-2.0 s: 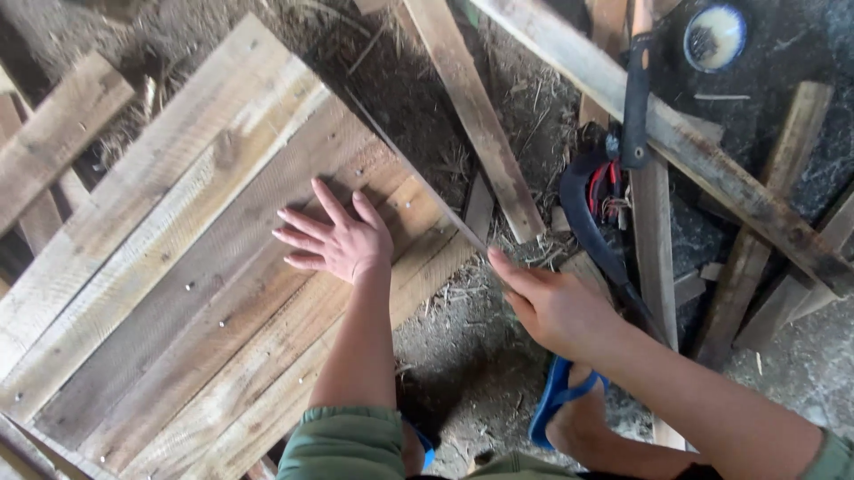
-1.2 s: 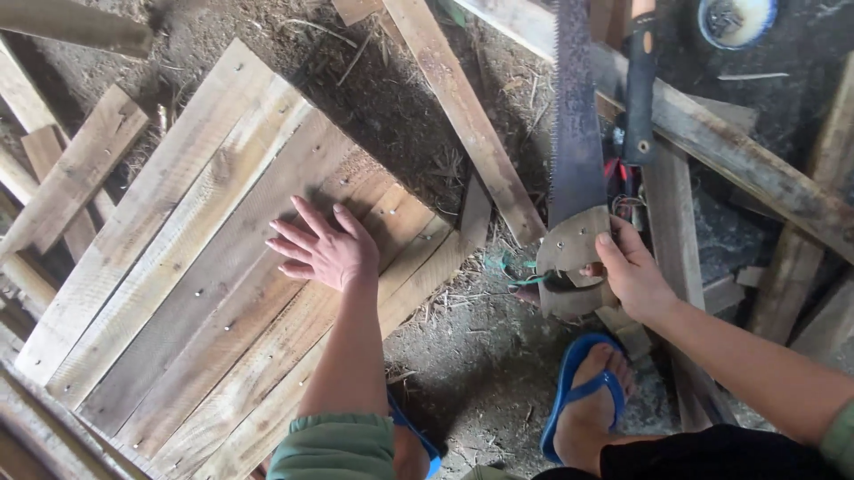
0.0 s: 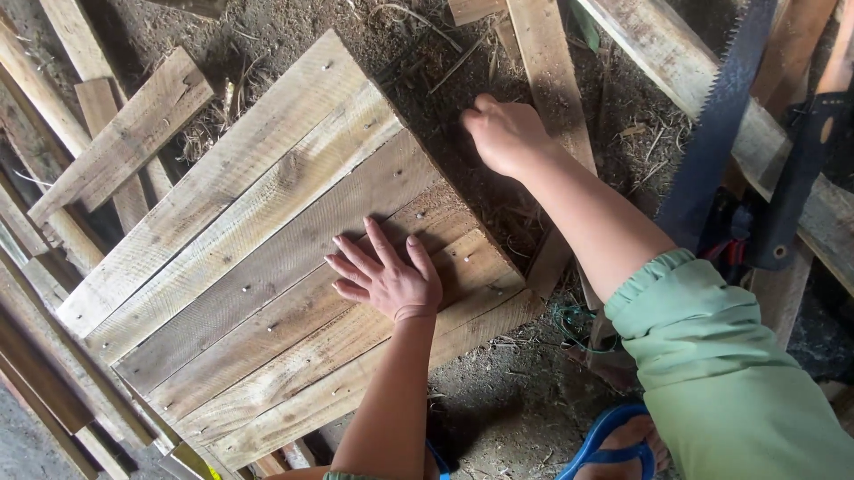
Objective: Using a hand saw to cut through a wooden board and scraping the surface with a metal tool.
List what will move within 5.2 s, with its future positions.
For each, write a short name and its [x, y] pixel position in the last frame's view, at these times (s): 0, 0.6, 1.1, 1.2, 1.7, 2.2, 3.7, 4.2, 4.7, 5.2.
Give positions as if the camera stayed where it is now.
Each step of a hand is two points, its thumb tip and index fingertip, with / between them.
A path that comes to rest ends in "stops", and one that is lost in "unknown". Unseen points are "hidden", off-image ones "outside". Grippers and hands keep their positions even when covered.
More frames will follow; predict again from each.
left hand: [414, 238]/[367, 218] [412, 237]/[367, 215] [405, 235]/[361, 216] [403, 234]/[361, 214] [400, 238]/[355, 223] [397, 241]/[353, 226] [399, 244]/[356, 228] [399, 244]/[353, 228] [391, 235]/[346, 220] [393, 275]/[347, 255]
right hand: [484, 127]/[483, 133] [579, 222]/[560, 225] [663, 283]/[686, 291] [702, 263]/[711, 264] outside [814, 114]/[816, 106] outside outside [761, 340]/[823, 323] [715, 337]/[737, 339]

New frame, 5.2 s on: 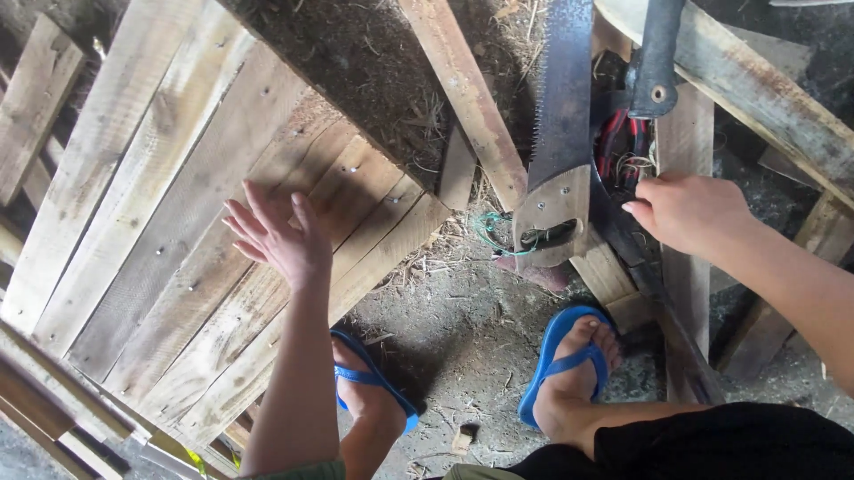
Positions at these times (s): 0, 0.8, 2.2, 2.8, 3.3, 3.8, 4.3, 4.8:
hand saw with wooden handle: [563, 93] [563, 93] [563, 93] [563, 93] [563, 93] [563, 93] [563, 93] [583, 61]
wooden panel of nailed planks: [200, 240] [200, 240] [200, 240] [200, 240] [200, 240] [193, 253] [234, 226] [237, 227]
left hand: [302, 195]/[249, 181] [378, 162]/[383, 164] [356, 139]/[358, 113] [355, 130]/[354, 98] [64, 431]/[34, 418] [133, 400]/[158, 397] [140, 374]/[145, 387] [135, 361]/[148, 379]
right hand: [634, 204]/[657, 202] [650, 208]/[663, 192] [699, 222]/[718, 212] [720, 231]/[736, 216] [443, 167]/[437, 152] [346, 124]/[372, 156] [322, 164]/[290, 158] [567, 173]/[606, 156]

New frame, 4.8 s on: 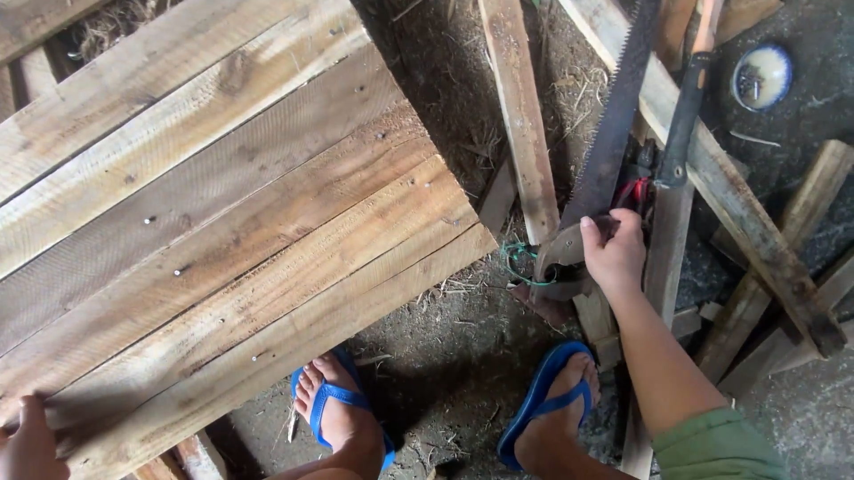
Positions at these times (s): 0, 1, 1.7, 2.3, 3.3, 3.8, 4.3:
hand saw with wooden handle: [608, 144] [571, 67] stops
wooden panel of nailed planks: [207, 233] [170, 243] stops
folded reddish sandpaper: [548, 307] [532, 307] [392, 65] outside [339, 83] [313, 29] outside
right hand: [587, 225]/[616, 217] [541, 316]/[553, 299] [408, 95]/[424, 83] outside [360, 64]/[345, 70] [352, 43]/[327, 39] [345, 12]/outside

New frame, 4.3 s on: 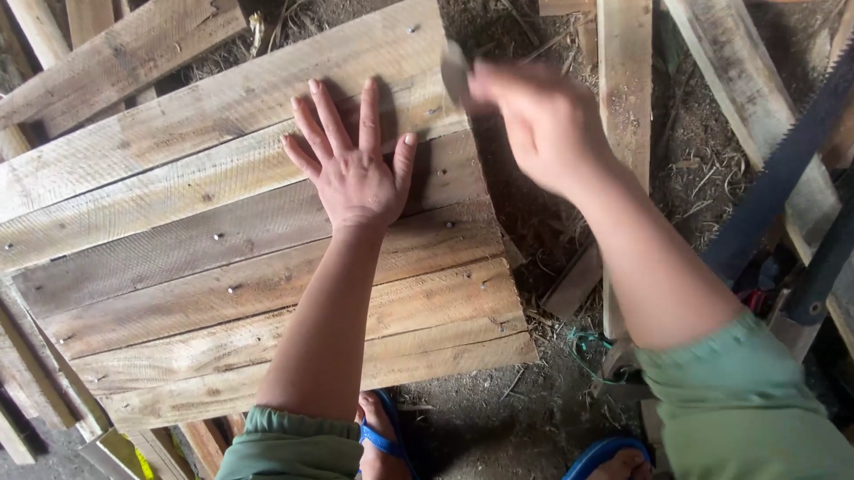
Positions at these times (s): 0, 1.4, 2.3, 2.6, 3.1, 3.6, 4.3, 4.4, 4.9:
folded reddish sandpaper: [456, 75] [460, 144] [456, 164] [500, 272] [514, 264] [460, 76] [566, 251] [522, 228] [510, 351]
left hand: [414, 133]/[369, 80] [417, 133]/[373, 80] [417, 132]/[372, 78] [417, 132]/[373, 78] [417, 132]/[372, 77] [418, 133]/[374, 77] [419, 189]/[374, 154] [439, 214]/[393, 180] [439, 213]/[399, 177]
right hand: [502, 96]/[471, 76] [490, 150]/[469, 145] [503, 183]/[477, 179] [541, 273]/[512, 267] [540, 271]/[514, 262] [478, 100]/[456, 89] [589, 275]/[568, 258] [553, 250]/[527, 235] [550, 347]/[517, 336]

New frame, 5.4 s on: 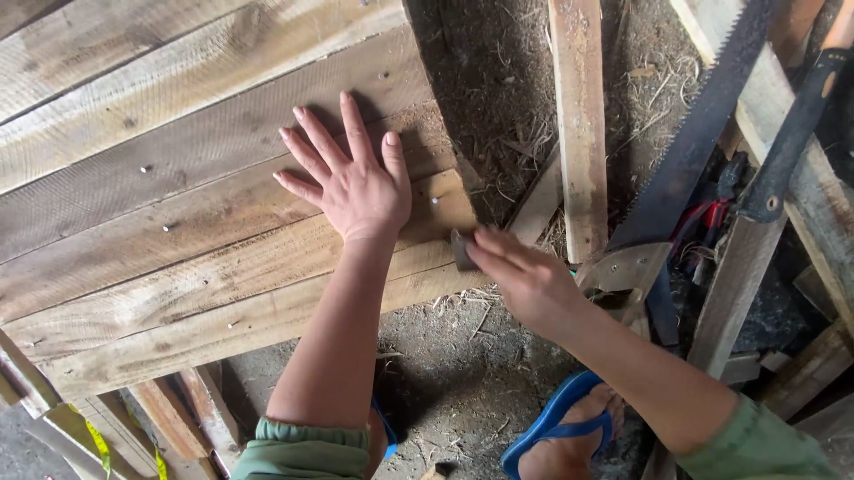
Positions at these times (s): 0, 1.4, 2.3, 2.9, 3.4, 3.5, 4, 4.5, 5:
folded reddish sandpaper: [463, 249] [480, 177] [454, 194] [425, 150] [421, 66] [421, 106] outside [467, 78] [424, 87]
right hand: [499, 250]/[465, 240] [506, 194]/[489, 186] [483, 212]/[464, 193] [465, 166]/[440, 145] [456, 102]/[434, 83] [455, 135]/[427, 118] outside [481, 88]/[474, 93] [444, 131]/[429, 131]

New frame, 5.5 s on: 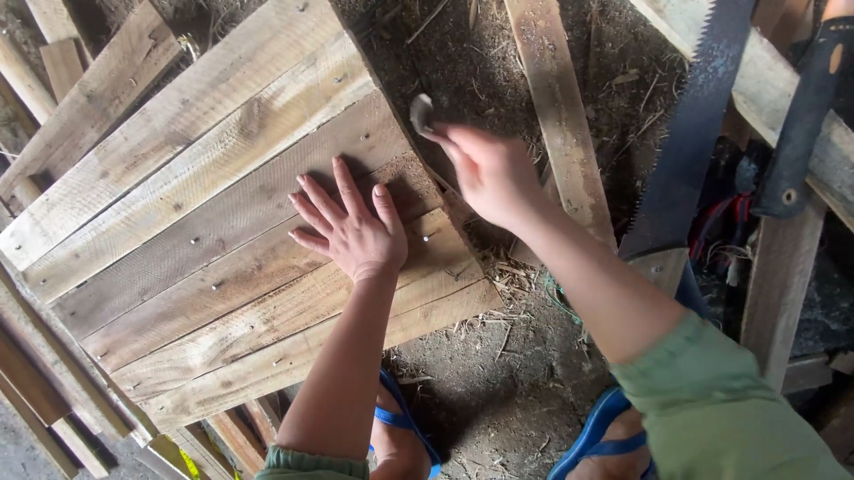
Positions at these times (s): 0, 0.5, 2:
folded reddish sandpaper: [423, 115] [482, 291] [450, 217]
right hand: [451, 148]/[438, 149] [510, 297]/[479, 284] [483, 232]/[453, 225]

